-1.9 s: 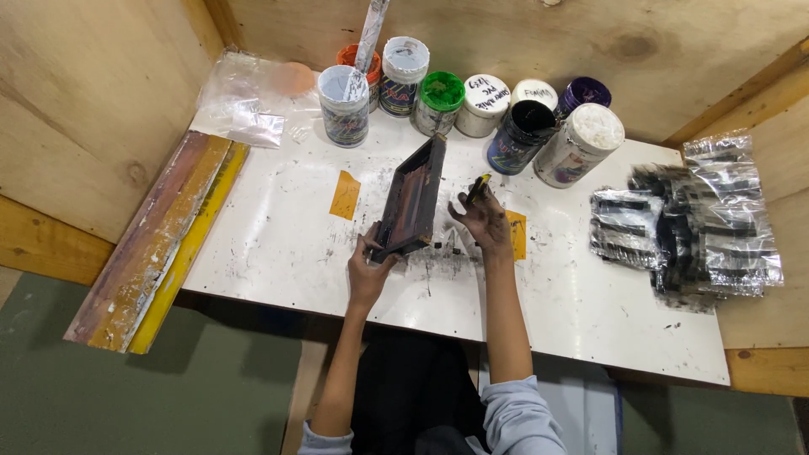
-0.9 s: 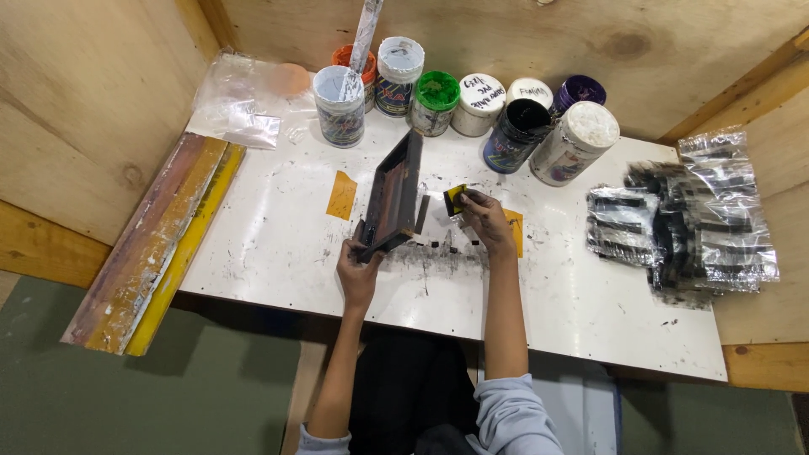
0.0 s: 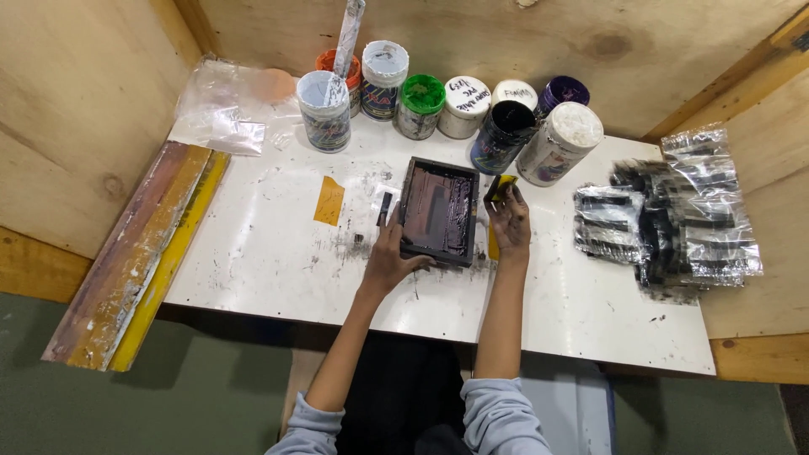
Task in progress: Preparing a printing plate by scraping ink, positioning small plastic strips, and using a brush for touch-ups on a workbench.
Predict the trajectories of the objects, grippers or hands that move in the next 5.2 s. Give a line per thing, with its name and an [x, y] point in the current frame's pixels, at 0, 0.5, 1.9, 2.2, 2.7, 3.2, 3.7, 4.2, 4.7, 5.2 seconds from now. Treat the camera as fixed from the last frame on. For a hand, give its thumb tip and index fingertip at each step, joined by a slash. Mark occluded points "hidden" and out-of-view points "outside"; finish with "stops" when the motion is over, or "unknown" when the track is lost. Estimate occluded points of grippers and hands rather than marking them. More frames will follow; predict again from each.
small yellow squeegee: [502, 187] [493, 186] [456, 187] [448, 208] [452, 218] [451, 230] [454, 229] [458, 227] [444, 225] [436, 242]
left hand: [432, 257]/[406, 243] [437, 262]/[410, 245] [442, 260]/[409, 215] stops
right hand: [506, 187]/[505, 183] [500, 185]/[500, 183] [464, 195]/[462, 193] [455, 219]/[455, 217] [452, 226]/[462, 224] [460, 233]/[464, 229] [439, 240]/[443, 242] [456, 236]/[466, 236] [449, 228]/[455, 222] [446, 245]/[450, 237]

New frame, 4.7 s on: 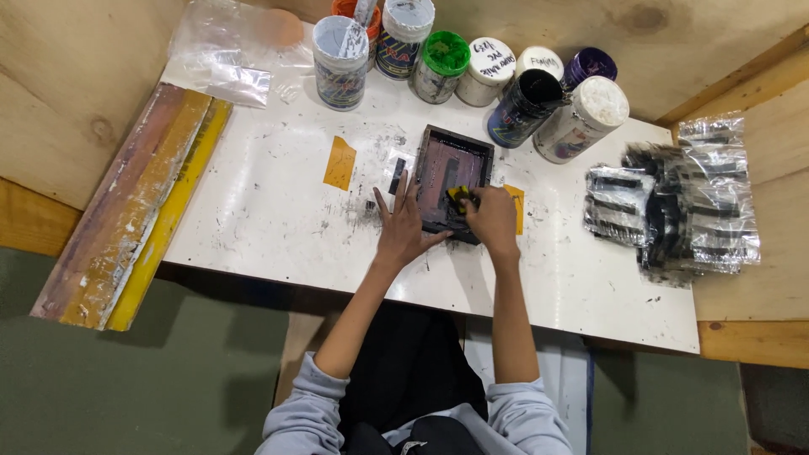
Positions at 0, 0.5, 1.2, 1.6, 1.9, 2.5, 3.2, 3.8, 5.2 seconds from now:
small yellow squeegee: [459, 197] [449, 215] [448, 198] [450, 179] [452, 165] [465, 158] [481, 174] stops
left hand: [454, 231]/[421, 184] [453, 234]/[421, 185] [453, 230]/[425, 192] [453, 229]/[426, 187] [453, 230]/[425, 188] [457, 235]/[427, 197] [412, 197]/[383, 184] [374, 192]/[355, 179] [385, 180]/[379, 152]
right hand: [464, 201]/[470, 195] [460, 219]/[464, 210] [456, 198]/[457, 191] [460, 181]/[461, 174] [461, 166]/[463, 158] [471, 159]/[478, 152] [486, 173]/[491, 167] [481, 186]/[484, 167] [481, 190]/[482, 167]

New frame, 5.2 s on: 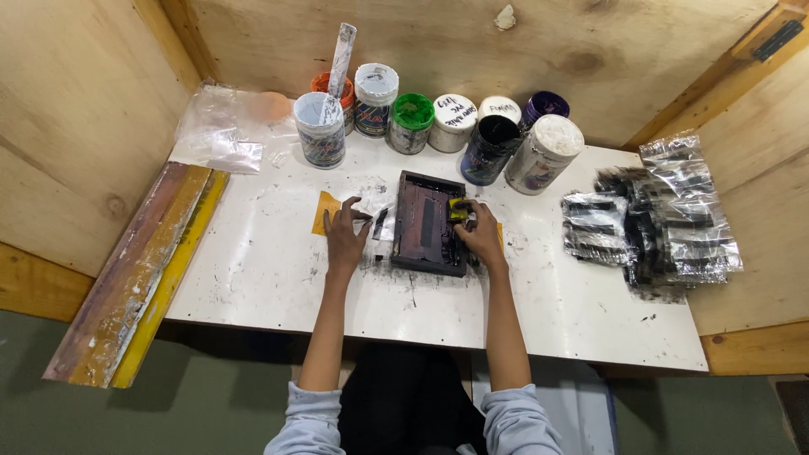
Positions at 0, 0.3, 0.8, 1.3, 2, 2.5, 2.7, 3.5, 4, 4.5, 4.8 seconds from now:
small black screen-printing frame: [430, 224] [434, 219] [447, 214] [434, 223] stops
small yellow squeegee: [458, 210] [459, 208] [472, 203] [460, 208] stops
plastic sleeve with black stripes: [382, 224] [379, 218] [369, 190] [368, 179] [421, 214] [422, 216] [422, 217] [591, 209] [597, 222] stops
left hand: [369, 224]/[360, 199] [366, 224]/[351, 198] [340, 213]/[338, 203] [336, 204]/[332, 199] [382, 219]/[379, 212] [381, 220]/[379, 215] [382, 219]/[380, 214] [380, 218]/[375, 206] stops
right hand: [459, 225]/[457, 203] [461, 224]/[460, 201] [474, 219]/[477, 198] [460, 223]/[461, 200] [459, 207]/[458, 198] [461, 206]/[459, 201] [462, 207]/[462, 203] [603, 233]/[609, 236] [606, 252]/[608, 259] [607, 260]/[610, 262] [606, 259]/[608, 263]

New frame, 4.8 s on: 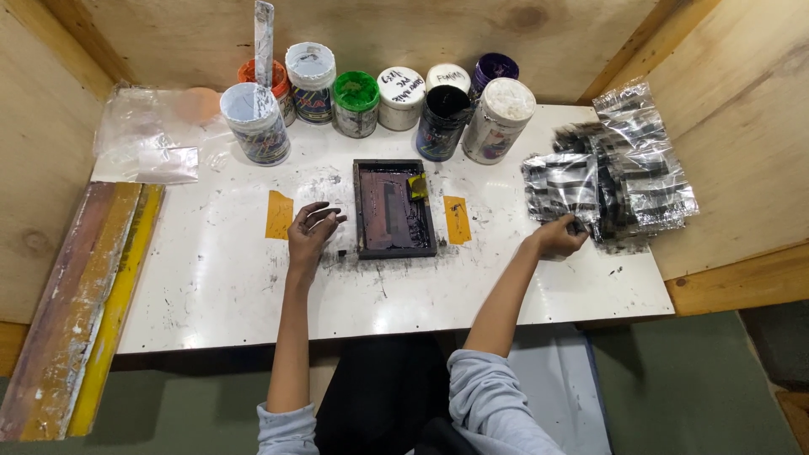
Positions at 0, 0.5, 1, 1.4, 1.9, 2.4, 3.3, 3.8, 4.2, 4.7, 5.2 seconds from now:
clear plastic sleeve: hidden hidden hidden hidden hidden [153, 163] [106, 165] [220, 182] [324, 197] [431, 155] [484, 161]
clear plastic sleeve: hidden hidden hidden hidden hidden [149, 163] [101, 168] [192, 199] [286, 230] [233, 324] [129, 188]
left hand: [334, 216]/[327, 203] [336, 215]/[328, 203] [271, 198]/[264, 190] [181, 193]/[181, 174] [163, 185]/[150, 162] [108, 157]/[81, 141] [30, 144]/[25, 147] [283, 184]/[265, 154] [319, 234]/[309, 197] [254, 272]/[253, 264] outside
right hand: [569, 222]/[571, 226] [566, 216]/[570, 222] [578, 212]/[601, 230] [572, 206]/[596, 212] [565, 204]/[584, 209] [569, 199]/[599, 210] [473, 202]/[478, 201] [364, 204]/[348, 177] [358, 189]/[369, 154] [447, 157]/[456, 137] [503, 166]/[521, 133]

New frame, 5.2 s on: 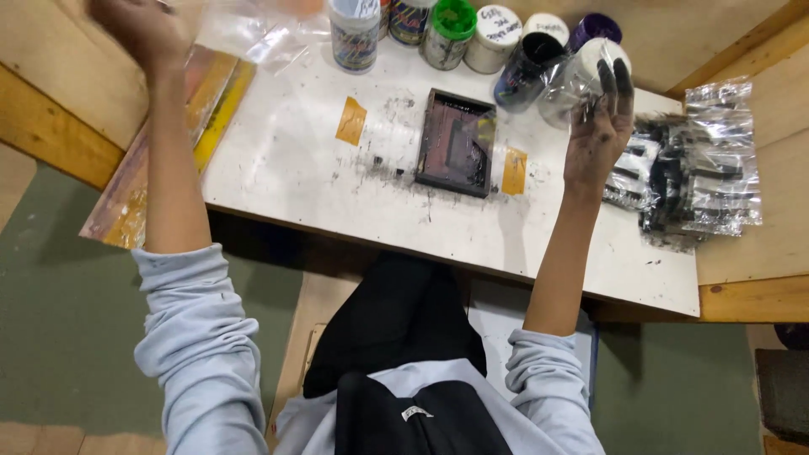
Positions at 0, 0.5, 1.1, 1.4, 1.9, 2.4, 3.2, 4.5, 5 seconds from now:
small black screen-printing frame: [456, 143] [456, 143] [456, 143] [456, 143] [456, 143] [456, 143] [457, 139] [484, 133] [498, 124]
small yellow squeegee: [485, 130] [485, 130] [485, 130] [485, 130] [485, 130] [485, 130] [485, 130] [510, 118] [522, 113]
clear plastic sleeve: [575, 88] [567, 88] [463, 101] [441, 114] [434, 124] [434, 139] [396, 112] [378, 116] [337, 115]
left hand: outside [221, 60]/[209, 38] [417, 134]/[412, 123] [382, 120]/[373, 95] [364, 114]/[357, 104] [375, 115]/[372, 104] [350, 108]/[337, 82] [356, 112]/[333, 101] [392, 141]/[387, 137]
right hand: [592, 96]/[622, 66] [568, 107]/[587, 77] [514, 107]/[516, 81] [496, 127]/[509, 107] [490, 143]/[498, 122] [503, 140]/[505, 121] [494, 155]/[510, 132] [514, 152]/[530, 138] [521, 149]/[540, 138]

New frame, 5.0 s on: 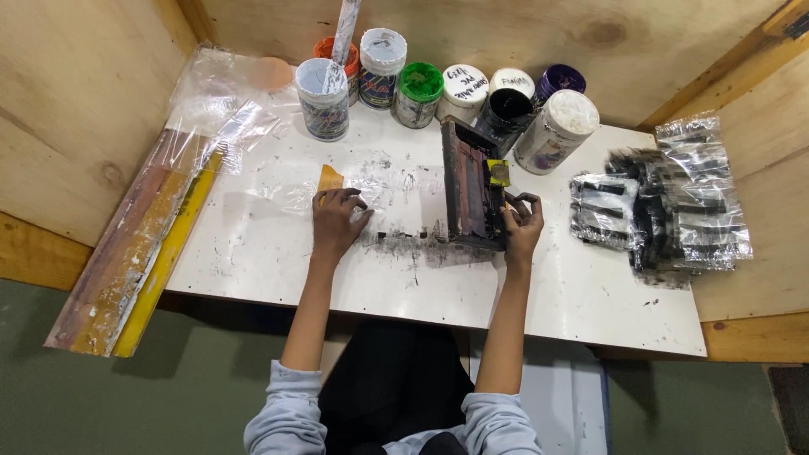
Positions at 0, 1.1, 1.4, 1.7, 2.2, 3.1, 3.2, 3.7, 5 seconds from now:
small black screen-printing frame: [474, 187] [493, 178] [488, 179] [477, 182] [367, 195] stops
small yellow squeegee: [497, 173] [517, 168] [512, 169] [500, 170] [394, 171] [402, 180] stops
clear plastic sleeve: [310, 196] [404, 198] [401, 195] [389, 191] [442, 206] stops
open black ink jar: [503, 120] [503, 120] [503, 120] [503, 120] [503, 120] [503, 120] [503, 120] [503, 120] [484, 125]
left hand: [369, 212]/[364, 208] [437, 215]/[441, 204] [365, 205]/[362, 190] [356, 199]/[348, 180] [300, 208]/[297, 192] [355, 242]/[339, 214] [354, 243]/[339, 215] [348, 237]/[332, 202] [348, 235]/[330, 200]
right hand: [500, 209]/[518, 198] [514, 204]/[535, 198] [509, 205]/[530, 198] [501, 207]/[518, 198] [402, 208]/[409, 188] [405, 214]/[413, 198] [405, 214]/[415, 196] [475, 165]/[531, 160] [465, 144]/[525, 138]

